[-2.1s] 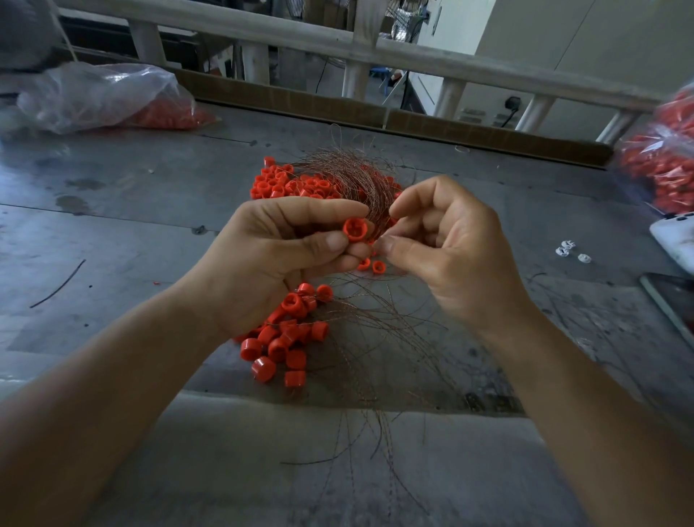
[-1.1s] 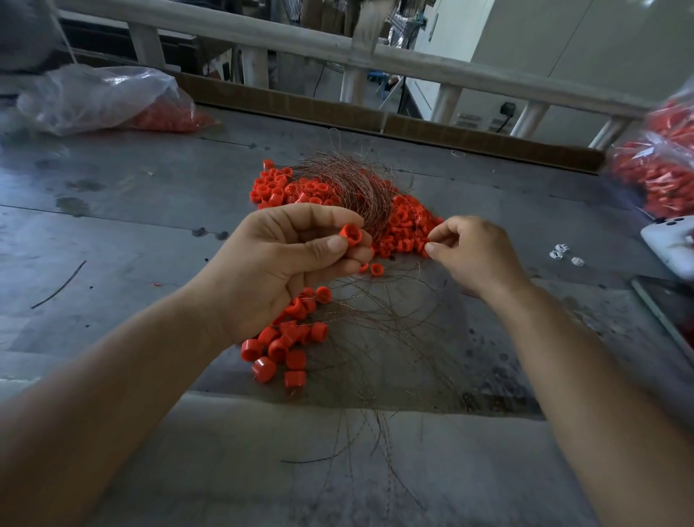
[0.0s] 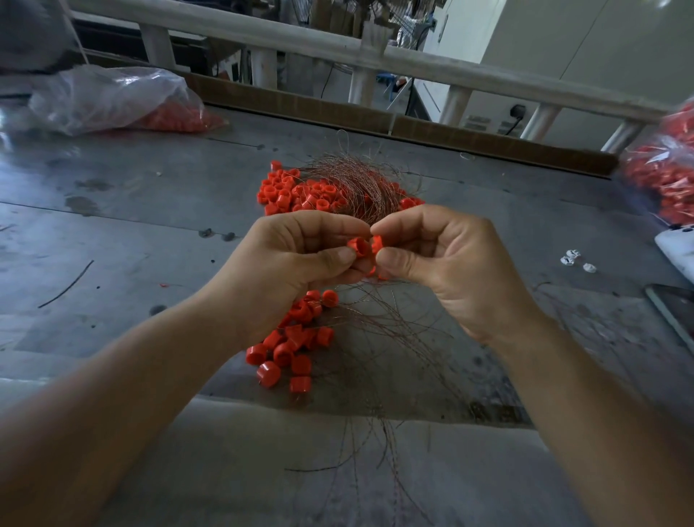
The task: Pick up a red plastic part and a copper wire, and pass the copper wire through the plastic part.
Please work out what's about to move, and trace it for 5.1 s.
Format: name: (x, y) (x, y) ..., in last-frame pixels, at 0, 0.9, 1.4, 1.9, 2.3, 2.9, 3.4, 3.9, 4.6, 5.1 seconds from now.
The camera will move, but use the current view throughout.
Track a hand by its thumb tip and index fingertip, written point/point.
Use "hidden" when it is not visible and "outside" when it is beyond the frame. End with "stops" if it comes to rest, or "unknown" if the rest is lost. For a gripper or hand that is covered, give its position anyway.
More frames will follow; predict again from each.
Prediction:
red plastic cap: (358, 247) (361, 263) (366, 261) (367, 268) (366, 265) (365, 271) (367, 283) (367, 283) (370, 272) (363, 261)
small red plastic insert: (376, 244) (368, 262) (369, 260) (372, 268) (371, 264) (368, 270) (371, 282) (370, 281) (373, 272) (367, 260)
thin copper wire: (380, 299) hidden hidden hidden (393, 317) (396, 323) (399, 328) hidden hidden (391, 317)
left hand: (352, 262)/(370, 236) (358, 271)/(383, 256) (359, 267)/(386, 260) (362, 277)/(390, 265) (360, 275)/(372, 270) (360, 279)/(377, 279) (368, 287)/(379, 249) (383, 321)/(392, 213) (370, 278)/(387, 217) (359, 277)/(382, 258)
right hand: (375, 262)/(370, 234) (357, 275)/(359, 246) (356, 268)/(362, 235) (357, 284)/(368, 252) (360, 275)/(361, 232) (357, 282)/(358, 243) (353, 292)/(341, 262) (350, 283)/(352, 274) (347, 280)/(350, 261) (357, 269)/(362, 244)

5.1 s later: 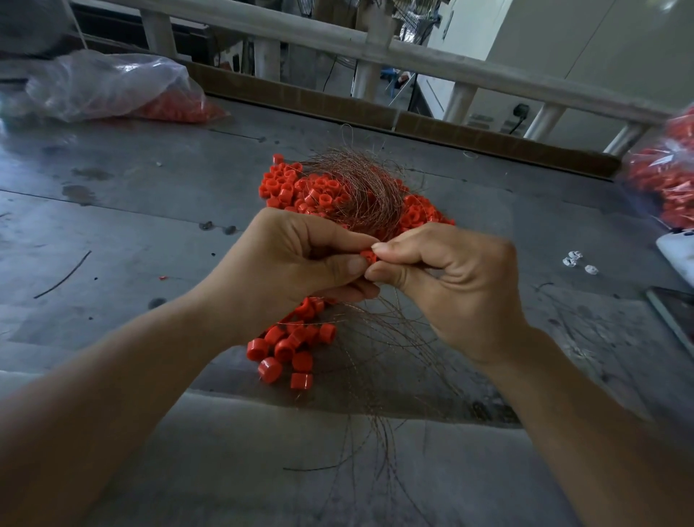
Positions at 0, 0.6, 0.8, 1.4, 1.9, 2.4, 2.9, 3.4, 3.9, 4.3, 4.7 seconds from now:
red plastic cap: (369, 258) (368, 276) (370, 276) (373, 268) (373, 257) (377, 253) (374, 263) (374, 269) (356, 242) (292, 290) (289, 292)
small red plastic insert: (372, 256) (372, 275) (374, 276) (378, 267) (378, 256) (383, 252) (380, 264) (380, 268) (362, 242) hidden hidden
thin copper wire: (396, 315) (401, 323) (403, 326) (403, 321) (403, 317) (403, 317) (404, 317) (396, 305) (387, 292) (375, 250) (363, 282)
left hand: (364, 274)/(388, 255) (365, 289)/(395, 226) (372, 289)/(392, 218) (391, 287)/(399, 211) (380, 266)/(408, 241) (371, 268)/(407, 252) (372, 276)/(397, 247) (391, 285)/(402, 199) (358, 241)/(389, 214) (338, 245)/(336, 235) (339, 275)/(317, 274)
right hand: (361, 265)/(367, 240) (363, 290)/(355, 254) (348, 279)/(348, 267) (351, 260)/(352, 273) (359, 275)/(378, 261) (368, 260)/(380, 240) (354, 274)/(351, 219) (358, 255)/(351, 268) (353, 275)/(359, 225) (376, 247)/(380, 258) (361, 291)/(367, 297)

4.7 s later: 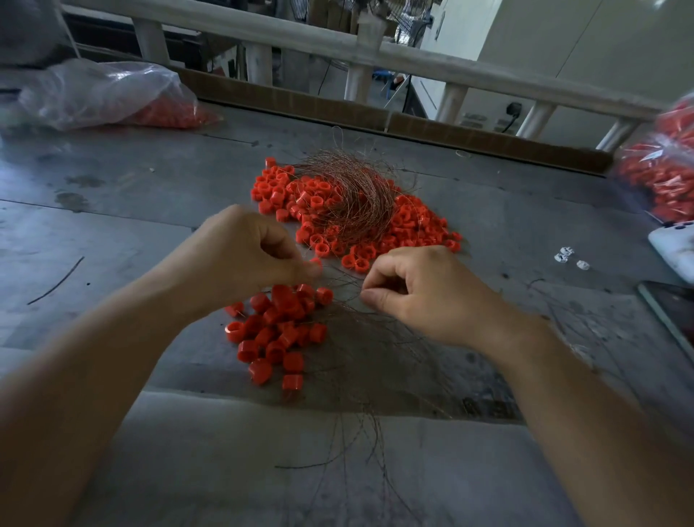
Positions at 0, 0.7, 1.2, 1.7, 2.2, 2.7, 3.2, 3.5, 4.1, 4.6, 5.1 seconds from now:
red plastic cap: hidden hidden hidden hidden hidden (333, 221) (348, 231) (343, 229) (350, 229) (354, 229) (360, 227)
thin copper wire: hidden (419, 261) (417, 264) (418, 264) (401, 255) (399, 234) (397, 207) (436, 175) (370, 230) (372, 238) (377, 236)
left hand: (327, 275)/(307, 275) (300, 240)/(310, 225) (303, 240)/(313, 226) (297, 220)/(297, 220) (276, 174)/(260, 174) (363, 220)/(343, 208) (377, 244)/(379, 199) (346, 247)/(351, 214) (346, 255)/(362, 225) (348, 256)/(366, 226) (341, 243)/(372, 220)
right hand: (350, 291)/(357, 296) (404, 210)/(411, 238) (399, 217)/(407, 242) (399, 215)/(408, 243) (395, 219)/(403, 247) (372, 225)/(370, 181) (434, 178)/(447, 173) (448, 170)/(457, 152) (373, 232)/(375, 231) (373, 240)/(374, 239) (376, 239)/(376, 239)

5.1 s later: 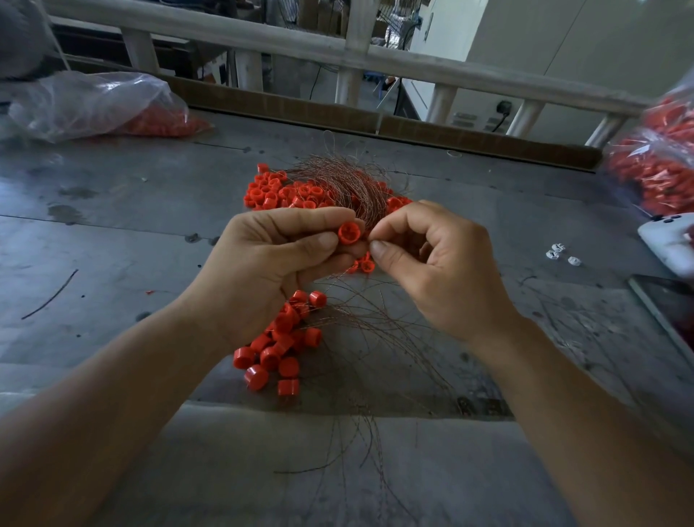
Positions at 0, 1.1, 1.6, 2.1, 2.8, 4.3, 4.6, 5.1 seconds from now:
red plastic cap: (349, 231) (337, 229) (337, 231) (341, 238) (341, 243) (343, 257) (348, 257) (350, 275)
thin copper wire: (367, 240) (399, 219) (381, 270) (388, 275) (368, 283) (364, 303) (367, 307) (370, 316)
small red plastic insert: hidden hidden (416, 247) (422, 223) (384, 232) (347, 256) (350, 256) (352, 275)
left hand: (331, 248)/(361, 224) (326, 249)/(347, 225) (327, 247)/(350, 226) (328, 254)/(354, 235) (330, 257)/(354, 241) (343, 272)/(351, 247) (339, 273)/(361, 259) (341, 284)/(357, 247)
right hand: (366, 243)/(365, 243) (432, 214)/(433, 219) (413, 249)/(409, 243) (424, 205)/(420, 212) (380, 228)/(372, 227) (340, 266)/(341, 228) (340, 263)/(343, 242) (331, 285)/(320, 258)

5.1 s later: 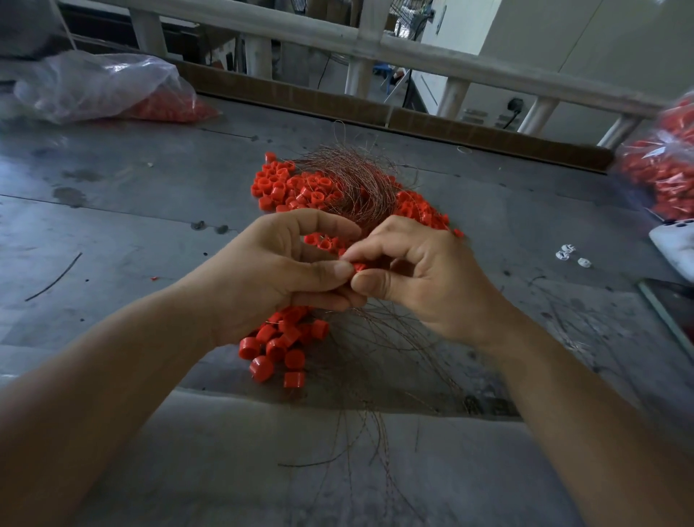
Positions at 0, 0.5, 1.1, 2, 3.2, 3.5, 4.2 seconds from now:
red plastic cap: (359, 267) (361, 262) (325, 273) (278, 288) (284, 285) stops
thin copper wire: (380, 310) (376, 312) (361, 292) (343, 268) hidden hidden hidden
red plastic cap: hidden hidden hidden hidden hidden (310, 225) (326, 234)
thin copper wire: hidden hidden hidden hidden (421, 259) (425, 248) (374, 231)
left hand: (351, 276)/(368, 239) (371, 291)/(382, 212) (385, 279)/(378, 212) (304, 260)/(318, 246) (296, 231)/(306, 216) (317, 227)/(318, 222) (326, 236)/(332, 219)
right hand: (341, 277)/(330, 249) (347, 268)/(342, 263) (333, 265)/(338, 241) (353, 272)/(349, 269) (410, 198)/(410, 208) (422, 190)/(428, 206) (398, 219)/(395, 219)

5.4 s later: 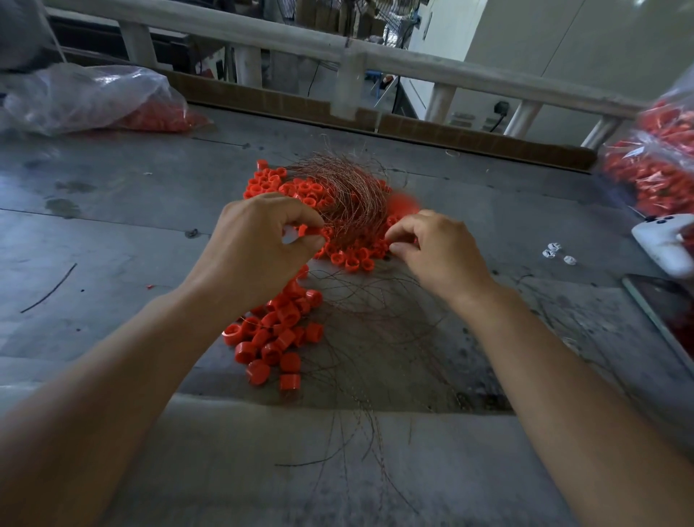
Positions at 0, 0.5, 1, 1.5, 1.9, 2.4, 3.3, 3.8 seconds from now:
red plastic cap: (313, 231) (312, 232) (314, 233) (313, 233) (324, 238) (321, 209) (303, 200) hidden
thin copper wire: hidden hidden hidden (397, 242) (450, 211) (397, 194) (416, 200) hidden
left hand: (321, 231)/(323, 217) (324, 234)/(324, 218) (323, 234)/(325, 220) (323, 232)/(327, 218) (335, 244)/(344, 222) (326, 221)/(331, 202) (296, 200)/(304, 196) (297, 211)/(302, 199)
right hand: (388, 240)/(383, 231) (417, 229)/(411, 212) (402, 240)/(403, 200) (400, 239)/(399, 239) (452, 189)/(456, 190) (409, 199)/(414, 197) (432, 194)/(435, 197) (447, 185)/(461, 179)

